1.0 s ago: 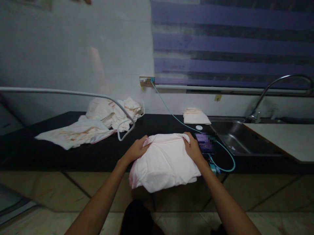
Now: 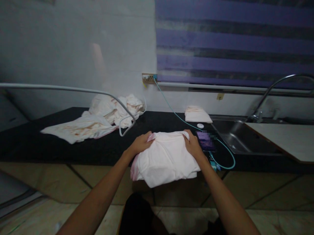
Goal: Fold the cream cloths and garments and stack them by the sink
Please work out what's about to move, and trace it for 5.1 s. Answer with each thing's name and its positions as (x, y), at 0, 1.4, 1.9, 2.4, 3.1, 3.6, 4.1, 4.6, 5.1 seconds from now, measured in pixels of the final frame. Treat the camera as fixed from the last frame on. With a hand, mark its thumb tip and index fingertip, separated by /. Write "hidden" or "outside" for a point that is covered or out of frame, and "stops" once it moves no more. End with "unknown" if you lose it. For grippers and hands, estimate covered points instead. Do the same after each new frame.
folded cream garment with pink trim: (165, 157) (195, 116) stops
right hand: (184, 136)/(181, 133) (210, 101)/(209, 100) (198, 110)/(201, 104) (194, 115)/(196, 111) (179, 114)/(178, 116) (173, 121)/(174, 127) stops

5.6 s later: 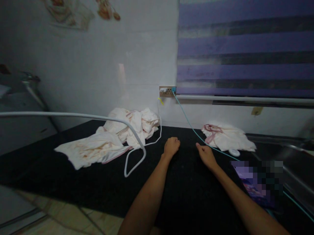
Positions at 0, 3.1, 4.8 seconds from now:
cream long-sleeved shirt with pink cuffs: (91, 148) (136, 149) (141, 157)
right hand: (196, 143)/(203, 153) (196, 143)/(200, 139) (199, 142)/(196, 143)

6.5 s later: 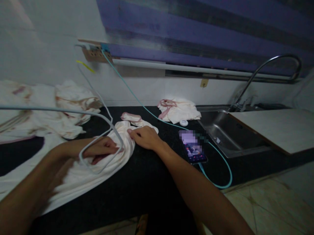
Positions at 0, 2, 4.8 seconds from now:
cream long-sleeved shirt with pink cuffs: (91, 163) (103, 137) (120, 133)
left hand: (123, 149)/(105, 160) (127, 122)/(128, 119) unknown
right hand: (127, 132)/(134, 141) (99, 163)/(105, 158) (132, 133)/(132, 138)

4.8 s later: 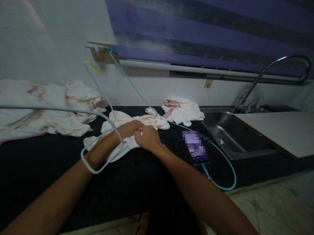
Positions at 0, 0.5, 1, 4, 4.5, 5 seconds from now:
cream long-sleeved shirt with pink cuffs: (125, 132) (124, 134) (123, 133) (130, 140) stops
right hand: (137, 131)/(136, 136) (148, 125)/(147, 124) (136, 132)/(141, 137) (152, 128)/(153, 129) stops

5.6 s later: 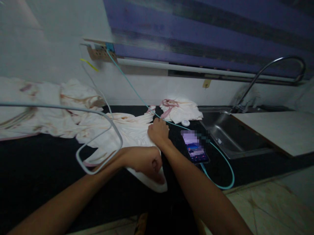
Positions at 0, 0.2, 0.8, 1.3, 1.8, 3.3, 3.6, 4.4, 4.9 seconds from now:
cream long-sleeved shirt with pink cuffs: (129, 138) (129, 139) (129, 139) (129, 139) (130, 139) (129, 143) (128, 143) (133, 143) (130, 142)
left hand: (164, 185)/(151, 178) (168, 184)/(153, 179) (166, 158)/(155, 158) (163, 150)/(163, 146) (168, 168)/(165, 163) (166, 200)/(157, 192) (158, 195)/(163, 195) (147, 131)/(149, 130) (144, 134)/(145, 127)
right hand: (152, 125)/(154, 123) (152, 126)/(155, 123) (155, 124)/(156, 123) (153, 123)/(153, 125) (152, 127)/(153, 127) (146, 137)/(150, 133) (141, 132)/(144, 128) (148, 131)/(151, 125) (147, 129)/(152, 123)

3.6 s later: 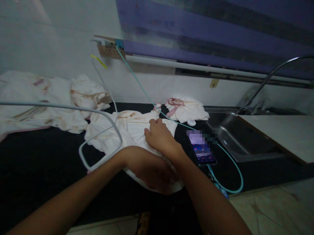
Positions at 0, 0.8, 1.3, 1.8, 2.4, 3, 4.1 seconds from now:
cream long-sleeved shirt with pink cuffs: (135, 140) (139, 140) (136, 139) (141, 141) stops
left hand: (166, 193)/(169, 194) (153, 129)/(154, 128) (149, 131)/(151, 125) (144, 128)/(144, 130) (153, 134)/(153, 127) (151, 132)/(150, 124) (154, 135)/(156, 127)
right hand: (147, 130)/(150, 126) (154, 129)/(157, 123) (152, 127)/(157, 121) (160, 130)/(164, 125) (158, 131)/(163, 124) (156, 128)/(160, 121) (158, 125)/(164, 120)

